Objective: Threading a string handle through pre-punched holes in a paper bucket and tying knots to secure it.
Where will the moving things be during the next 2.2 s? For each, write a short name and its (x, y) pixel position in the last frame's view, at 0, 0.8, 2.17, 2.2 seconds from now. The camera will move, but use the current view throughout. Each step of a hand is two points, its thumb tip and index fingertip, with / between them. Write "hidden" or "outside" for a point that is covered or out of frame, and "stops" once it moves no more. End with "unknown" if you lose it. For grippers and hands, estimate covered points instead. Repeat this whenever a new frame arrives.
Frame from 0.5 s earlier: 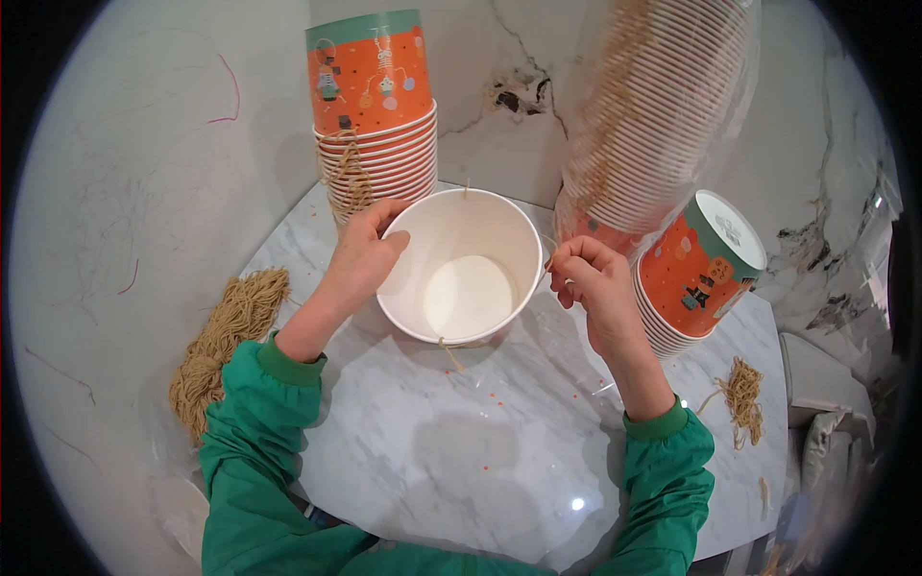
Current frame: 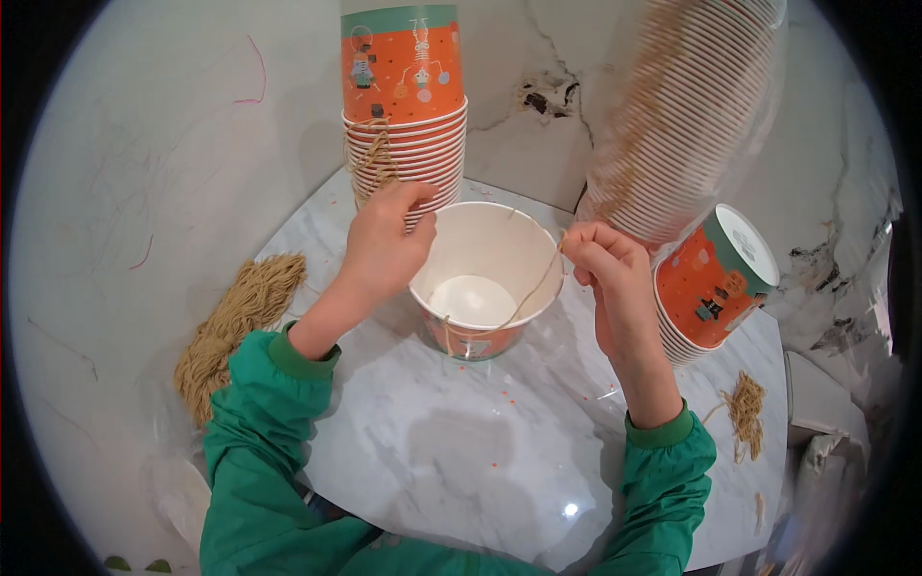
orange paper bucket with white interior: (483, 279) (484, 287) (508, 242) (509, 243)
tan string handle: (519, 308) (444, 322) (455, 258) (454, 255)
left hand: (425, 217)/(428, 193) (470, 226)/(478, 234) (438, 181)/(452, 180) (440, 179)/(454, 176)
right hand: (570, 247)/(564, 249) (543, 233)/(539, 231) (596, 251)/(588, 242) (600, 248)/(591, 241)

